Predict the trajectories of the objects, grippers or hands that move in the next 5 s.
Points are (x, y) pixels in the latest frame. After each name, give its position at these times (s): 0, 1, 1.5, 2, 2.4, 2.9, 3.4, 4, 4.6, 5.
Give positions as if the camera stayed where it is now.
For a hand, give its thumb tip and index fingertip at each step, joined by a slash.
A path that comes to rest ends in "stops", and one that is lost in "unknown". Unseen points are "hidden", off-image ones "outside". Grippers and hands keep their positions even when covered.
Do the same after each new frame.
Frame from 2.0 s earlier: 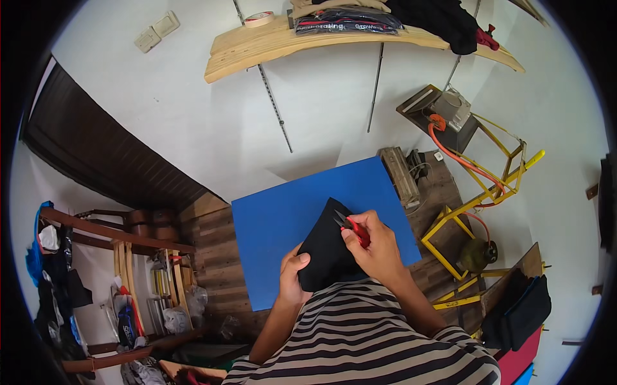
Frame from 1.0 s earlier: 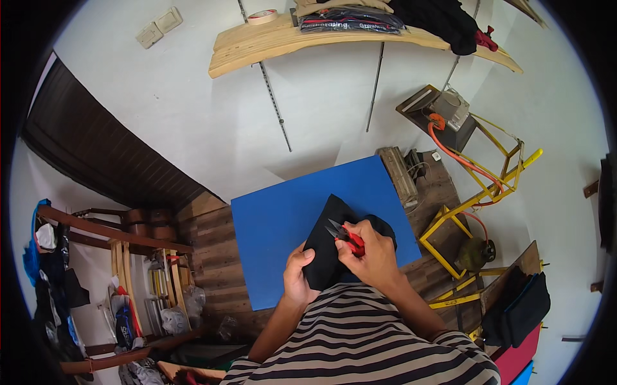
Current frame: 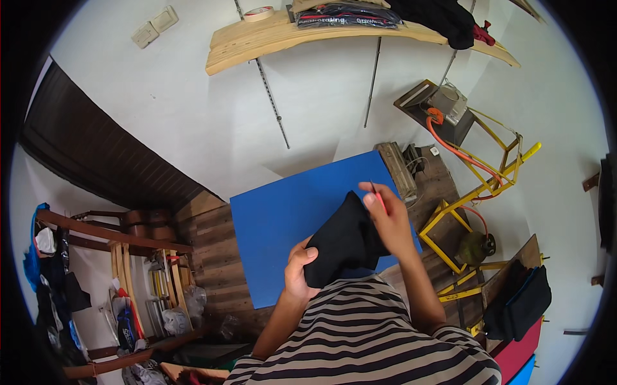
black garment: (343, 241) (326, 233) (326, 229) (328, 224) (336, 213) (342, 215) (347, 215) (348, 241) (328, 261) (332, 261)
red thread snips: (378, 199) (351, 230) (350, 229) (347, 231) (344, 239) (347, 248) (345, 251) (388, 207) (379, 211) (390, 217)
left hand: (310, 249)/(333, 228) (297, 247)/(316, 220) (302, 242)/(323, 219) (303, 238)/(324, 213) (306, 237)/(328, 214) (308, 240)/(331, 217) (312, 235)/(331, 216) (311, 246)/(333, 229) (286, 259)/(281, 264) (290, 259)/(287, 254)
right hand: (364, 199)/(365, 201) (342, 238)/(356, 219) (340, 234)/(352, 222) (336, 235)/(349, 225) (332, 242)/(345, 230) (332, 253)/(342, 239) (333, 254)/(344, 239) (370, 206)/(375, 203) (353, 221)/(370, 216) (365, 224)/(383, 220)

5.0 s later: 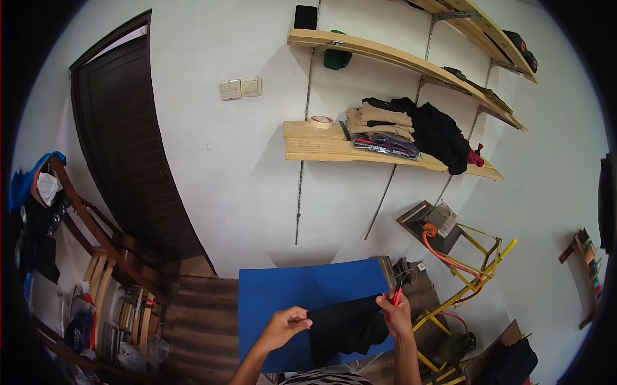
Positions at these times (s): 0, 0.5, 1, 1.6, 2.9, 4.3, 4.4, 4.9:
black garment: (347, 327) (350, 309) (337, 298) (350, 308) (356, 305) (339, 295) (345, 289) (354, 283)
red thread snips: (397, 295) (346, 319) (368, 312) (379, 286) (371, 290) (362, 302) (363, 298) (363, 294)
left hand: (309, 323)/(307, 319) (335, 261)/(335, 257) (317, 263)/(326, 255) (348, 275)/(354, 275) (353, 272)/(360, 271) (346, 261)/(353, 259) (347, 262)/(351, 251) (362, 262)/(366, 248)
right hand: (378, 300)/(391, 298) (324, 327)/(337, 323) (350, 324)/(351, 313) (371, 294)/(378, 273) (363, 295)/(372, 281) (351, 312)/(363, 291) (356, 306)/(365, 287) (356, 300)/(363, 285)

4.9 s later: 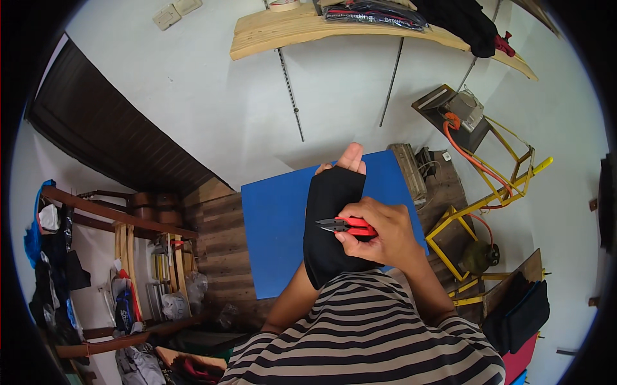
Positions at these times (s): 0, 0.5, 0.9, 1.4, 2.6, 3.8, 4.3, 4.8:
black garment: (332, 214) (322, 216) (316, 216) (306, 230) (317, 255) (425, 234) (413, 226) (397, 194)
red thread snips: (348, 226) (342, 229) (331, 241) (323, 263) (371, 255) (513, 192) (524, 193) (488, 128)
left hand: (341, 183)/(349, 158) (335, 186)/(333, 154) (319, 171)/(322, 181) (304, 184)/(305, 177) (300, 188)/(294, 184) (383, 243)/(365, 222) (331, 224)/(331, 230) (329, 265)/(311, 261)
right hand: (340, 234)/(346, 214) (336, 237)/(343, 221) (331, 245)/(333, 232) (319, 265)/(324, 255) (346, 253)/(353, 252) (502, 202)/(498, 194) (515, 198)/(514, 186) (486, 118)/(479, 116)

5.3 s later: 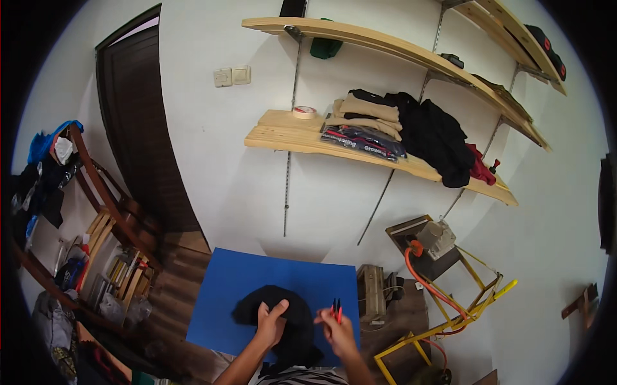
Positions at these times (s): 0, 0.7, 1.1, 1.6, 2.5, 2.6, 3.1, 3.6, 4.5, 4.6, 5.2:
black garment: (289, 320) (295, 319) (295, 320) (297, 325) (305, 329) (304, 330) (312, 333) (311, 335) (316, 323) (315, 323) (301, 330)
red thread snips: (336, 311) (350, 321) (373, 312) (378, 319) (386, 317) (385, 319) (389, 320) (409, 320) (378, 276) (374, 274) (345, 313)
left hand: (285, 303)/(283, 296) (289, 307)/(287, 305) (247, 293)/(250, 306) (241, 296)/(235, 310) (253, 306)/(247, 311) (241, 300)/(239, 308) (260, 319)/(263, 319) (252, 316)/(252, 316) (280, 340)/(297, 330) (277, 332)/(290, 329) (267, 322)/(289, 321)
right hand: (326, 312)/(319, 312) (342, 321)/(346, 315) (367, 307)/(369, 304) (371, 316)/(369, 314) (376, 320)/(374, 317) (375, 321)/(373, 319) (379, 324)/(376, 321) (397, 318)/(395, 316) (373, 270)/(372, 267) (369, 270)/(369, 267) (339, 319)/(347, 305)

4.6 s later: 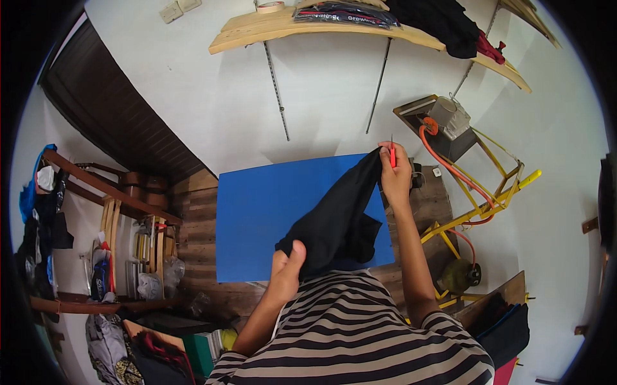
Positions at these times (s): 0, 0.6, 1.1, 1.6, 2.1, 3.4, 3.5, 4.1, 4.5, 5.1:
black garment: (337, 221) (322, 233) (320, 231) (319, 229) (315, 230) (326, 222) (324, 221) (320, 227) (326, 223) (325, 219)
red thread snips: (392, 154) (369, 202) (335, 248) (340, 241) (343, 230) (355, 220) stops
left hand: (296, 241)/(311, 234) (281, 233)/(307, 224) (292, 240)/(321, 228) (293, 240)/(318, 229) (315, 232)/(320, 217) (320, 236)/(324, 221) (327, 236)/(326, 226) (325, 236)/(325, 234) (334, 234)/(320, 246) (330, 228)/(318, 237)
right hand: (385, 149)/(385, 146) (363, 210)/(369, 192) (324, 252)/(338, 239) (329, 243)/(343, 233) (332, 231)/(346, 222) (342, 221)/(358, 214) stops

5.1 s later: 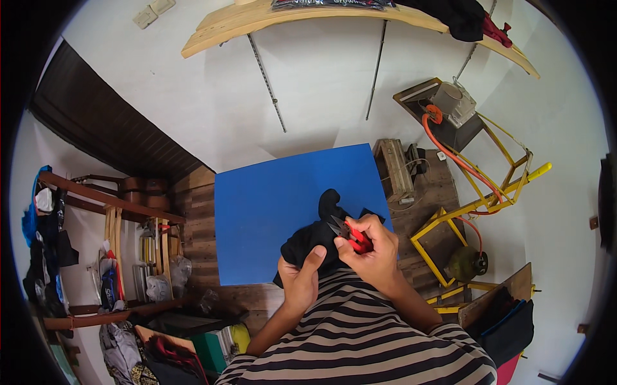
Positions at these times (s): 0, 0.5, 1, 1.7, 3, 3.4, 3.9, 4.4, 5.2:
black garment: (316, 237) (320, 232) (315, 234) (309, 237) (240, 238) (225, 230) (234, 237) (239, 255) (230, 249)
red thread snips: (351, 236) (352, 224) (350, 232) (343, 236) (316, 239) (315, 237) (373, 197) (257, 213) (289, 240)
left hand: (322, 247)/(309, 257) (322, 244)/(308, 253) (319, 246)/(305, 253) (316, 248)/(302, 254) (201, 229)/(201, 219) (178, 212)/(178, 206) (190, 238)/(194, 233) (245, 240)/(238, 213) (227, 242)/(231, 232)
right hand: (336, 240)/(354, 226) (340, 230)/(353, 224) (333, 236)/(352, 220) (329, 236)/(344, 225) (301, 245)/(310, 239) (304, 247)/(316, 234) (327, 209)/(349, 193) (236, 232)/(245, 216) (264, 245)/(268, 229)

